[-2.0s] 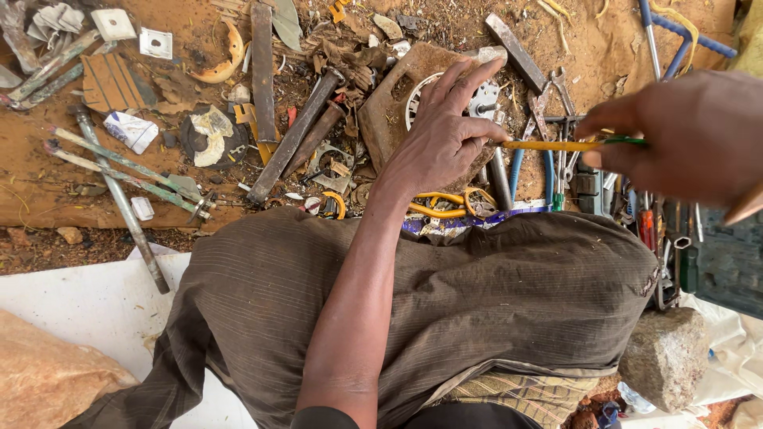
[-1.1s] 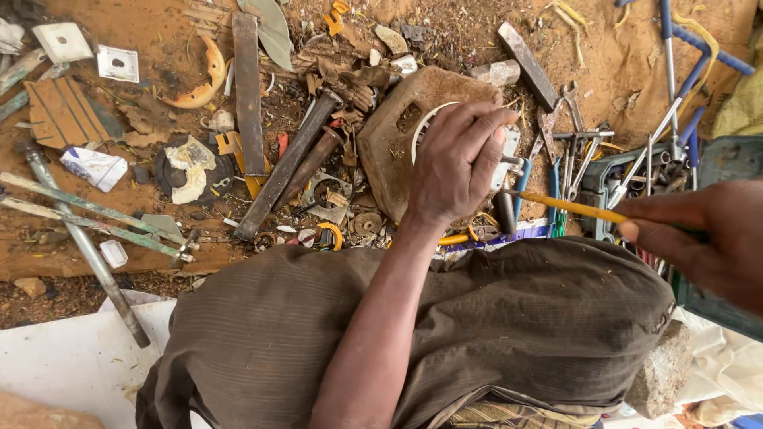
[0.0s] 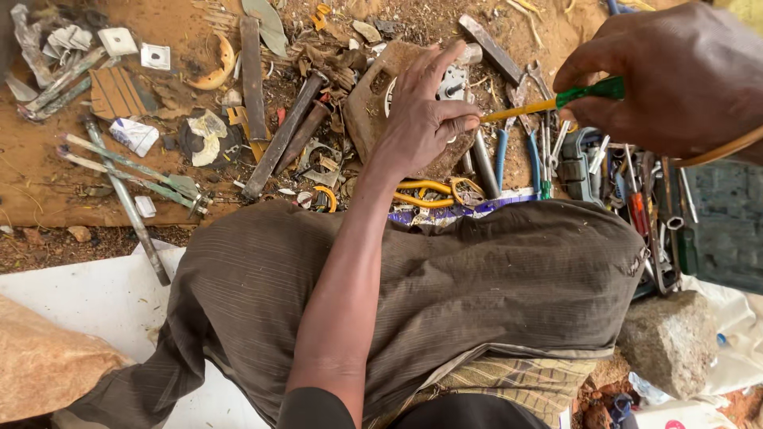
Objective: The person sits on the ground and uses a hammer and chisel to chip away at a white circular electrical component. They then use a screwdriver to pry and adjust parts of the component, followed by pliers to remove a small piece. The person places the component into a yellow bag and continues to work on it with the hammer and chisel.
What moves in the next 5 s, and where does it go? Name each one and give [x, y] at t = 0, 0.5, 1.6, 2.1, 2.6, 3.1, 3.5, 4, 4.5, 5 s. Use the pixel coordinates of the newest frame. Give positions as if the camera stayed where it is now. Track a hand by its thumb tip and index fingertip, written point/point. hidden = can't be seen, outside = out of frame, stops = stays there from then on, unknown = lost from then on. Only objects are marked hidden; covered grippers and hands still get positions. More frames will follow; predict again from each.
screwdriver with green handle and yellow shaft: [551, 104] [540, 115] [564, 140] [552, 174] [524, 204] [520, 199] [515, 199] [555, 215] [524, 146] [559, 123]
white circular electric motor: [436, 93] [436, 97] [444, 101] [435, 97] [422, 106] [421, 104] [420, 107] [430, 101] [430, 101] [435, 95]
left hand: [473, 125]/[475, 119] [471, 121]/[476, 123] [484, 94]/[472, 79] [454, 118]/[435, 51] [434, 147]/[413, 63] [440, 134]/[410, 64] [419, 136]/[402, 67] [495, 175]/[489, 170] [400, 88]/[396, 65] [453, 125]/[468, 118]
right hand: [578, 118]/[574, 89] [548, 117]/[560, 116] [611, 146]/[591, 130] [565, 196]/[570, 176] [520, 218]/[533, 202] [515, 212]/[528, 196] [515, 216]/[528, 201] [577, 227]/[601, 219] [542, 149]/[548, 144] [592, 129]/[647, 103]

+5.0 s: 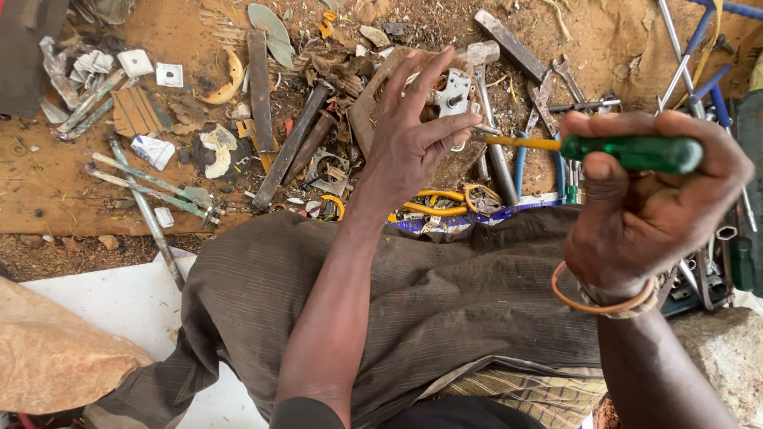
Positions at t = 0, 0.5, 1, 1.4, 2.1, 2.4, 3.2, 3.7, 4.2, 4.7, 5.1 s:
screwdriver with green handle and yellow shaft: [560, 145] [533, 126] [529, 113] [553, 95] [566, 101] [581, 117] [607, 150] [562, 137] [593, 109] [575, 103] [568, 116]
left hand: [461, 133]/[477, 127] [458, 133]/[480, 133] [465, 132]/[479, 129] [467, 134]/[483, 127] [473, 138]/[484, 130] [472, 94]/[474, 59] [492, 91]/[496, 83] [478, 77]/[491, 72] [475, 82]/[484, 65] stops
right hand: [597, 154]/[661, 126] [558, 128]/[622, 95] [554, 108]/[631, 59] [578, 93]/[602, 59] [593, 105]/[615, 68] [609, 126]/[589, 110] [617, 168]/[606, 152] [632, 171]/[577, 131] [621, 130]/[599, 95] [617, 117]/[593, 96] [591, 142]/[572, 114]

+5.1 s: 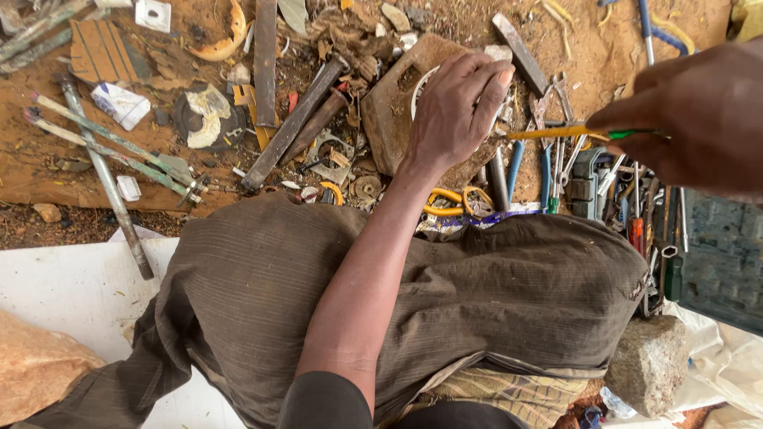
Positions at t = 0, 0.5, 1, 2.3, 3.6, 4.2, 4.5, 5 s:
screwdriver with green handle and yellow shaft: [587, 131] [601, 136] [610, 175] [596, 146] [558, 191] [565, 161] [559, 145] [559, 143]
left hand: [502, 85]/[503, 71] [495, 88]/[498, 55] [491, 89]/[497, 80] [485, 75]/[494, 68] [461, 83]/[460, 50] [418, 143]/[398, 93] [415, 148]/[390, 95] [412, 156]/[391, 107]
right hand: [607, 159]/[588, 130] [615, 134]/[604, 129] [622, 177]/[616, 170] [614, 156]/[611, 141] [570, 224]/[567, 193] [559, 185]/[566, 170] [548, 162]/[558, 149] [538, 164]/[542, 149]

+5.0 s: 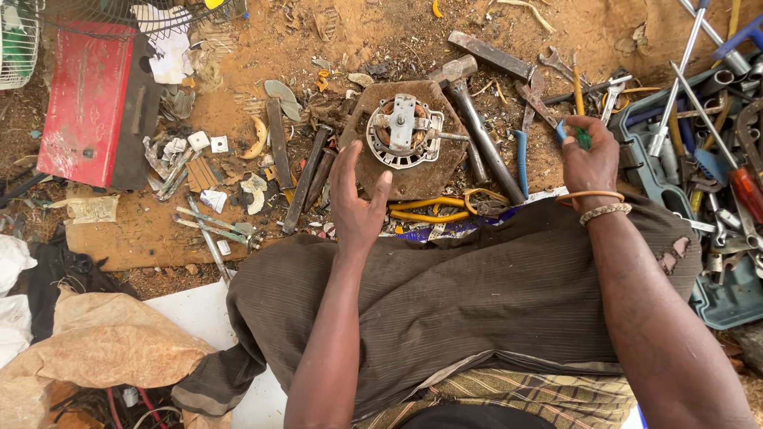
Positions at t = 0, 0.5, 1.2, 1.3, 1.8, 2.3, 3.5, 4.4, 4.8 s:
screwdriver with green handle and yellow shaft: [581, 111] [548, 127] [539, 119] [539, 119] [539, 119] [539, 125] [455, 142] [402, 127] [386, 135]
left hand: [388, 176]/[356, 145] [413, 169]/[366, 118] [381, 102]/[345, 81] [397, 117]/[369, 88] [393, 117]/[386, 104] [377, 155]/[355, 139] [421, 176]/[415, 141] [423, 179]/[422, 156] [425, 187]/[417, 154]
right hand: [566, 140]/[567, 123] [539, 155]/[542, 143] [515, 158]/[518, 146] [513, 159]/[514, 144] [504, 161]/[508, 149] [513, 164]/[518, 155] [487, 147]/[501, 124] [422, 128]/[414, 111] [427, 70]/[406, 107]

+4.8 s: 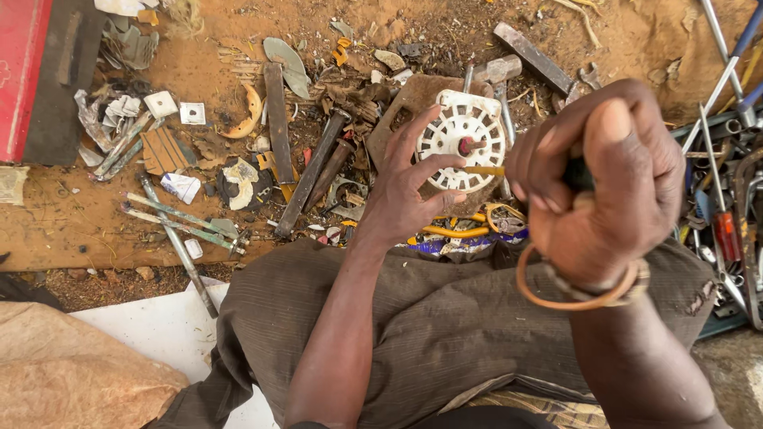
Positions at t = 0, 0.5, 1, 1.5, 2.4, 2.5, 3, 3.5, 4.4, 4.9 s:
screwdriver with green handle and yellow shaft: [501, 172] [501, 166] [488, 165] [527, 159] [513, 170] [505, 173] [508, 181] [522, 168] [525, 113] [515, 115]
left hand: [463, 203]/[463, 167] [464, 203]/[460, 173] [468, 203]/[463, 172] [459, 199]/[459, 165] [482, 173]/[474, 157] [481, 187]/[468, 144] [466, 205]/[451, 115] [469, 206]/[448, 116] [465, 190]/[458, 132] [463, 187]/[454, 133]
right hand: [631, 122]/[561, 152] [626, 113]/[555, 153] [594, 171]/[548, 219] [557, 169]/[553, 144] [475, 178]/[491, 163] [484, 179]/[500, 169] [474, 184]/[483, 175] [485, 185]/[500, 170] [494, 119]/[519, 90] [666, 68]/[621, 53]

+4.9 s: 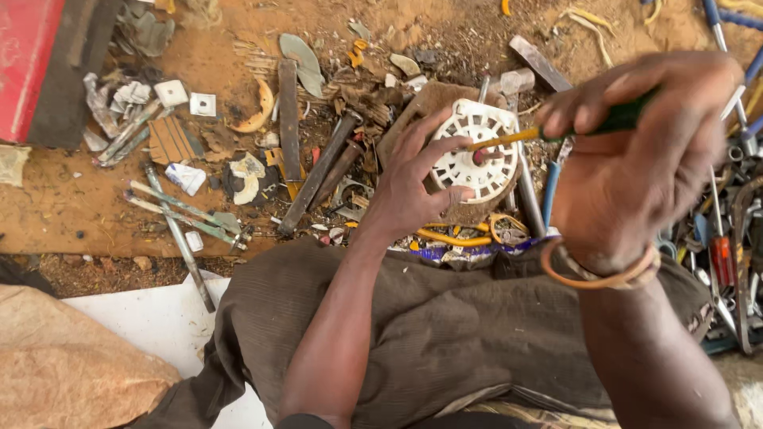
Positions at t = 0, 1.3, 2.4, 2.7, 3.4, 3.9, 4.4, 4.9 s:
screwdriver with green handle and yellow shaft: [536, 132] [522, 124] [520, 130] [514, 135] [580, 105] [578, 99] [537, 116] [564, 110]
left hand: [470, 198]/[466, 144] [472, 187]/[464, 132] [473, 191]/[461, 121] [473, 192]/[461, 122] [473, 192]/[461, 125] stops
right hand: [699, 101]/[651, 81] [478, 138]/[490, 118] [468, 155]/[487, 143] [473, 150]/[485, 144] [525, 115]/[526, 106] [525, 116]/[580, 65] [732, 70]/[640, 88] [610, 119]/[624, 83]

